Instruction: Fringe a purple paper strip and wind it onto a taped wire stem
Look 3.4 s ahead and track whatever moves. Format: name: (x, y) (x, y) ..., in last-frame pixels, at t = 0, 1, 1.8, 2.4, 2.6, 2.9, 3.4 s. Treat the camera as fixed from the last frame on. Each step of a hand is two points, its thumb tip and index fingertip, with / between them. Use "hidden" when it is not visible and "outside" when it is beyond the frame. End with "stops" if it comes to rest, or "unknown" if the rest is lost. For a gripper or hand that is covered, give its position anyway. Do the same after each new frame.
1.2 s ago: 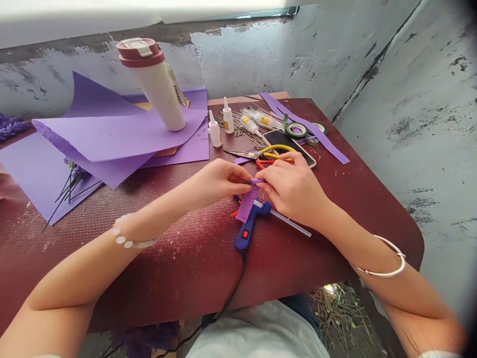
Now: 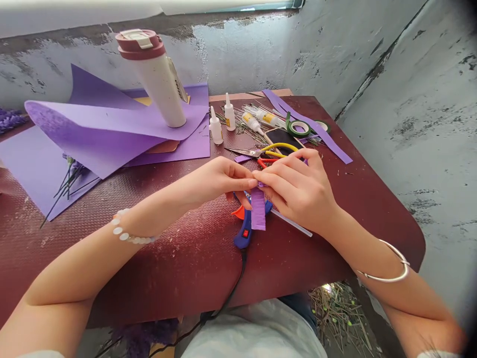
purple fringed paper strip wound on wire stem: (258, 196) (261, 194) (255, 190) (259, 189) (258, 181) (255, 183) (263, 189)
left hand: (263, 184)/(261, 196) (260, 184)/(257, 198) (259, 181)/(251, 190) (262, 179)/(256, 192) (256, 178)/(254, 186) (255, 179)/(253, 184) (267, 183)/(261, 198)
right hand: (263, 182)/(253, 178) (267, 177)/(262, 182) (262, 176)/(258, 177) (267, 177)/(255, 173) (263, 179)/(253, 163) (262, 173)/(257, 172) (270, 175)/(262, 181)

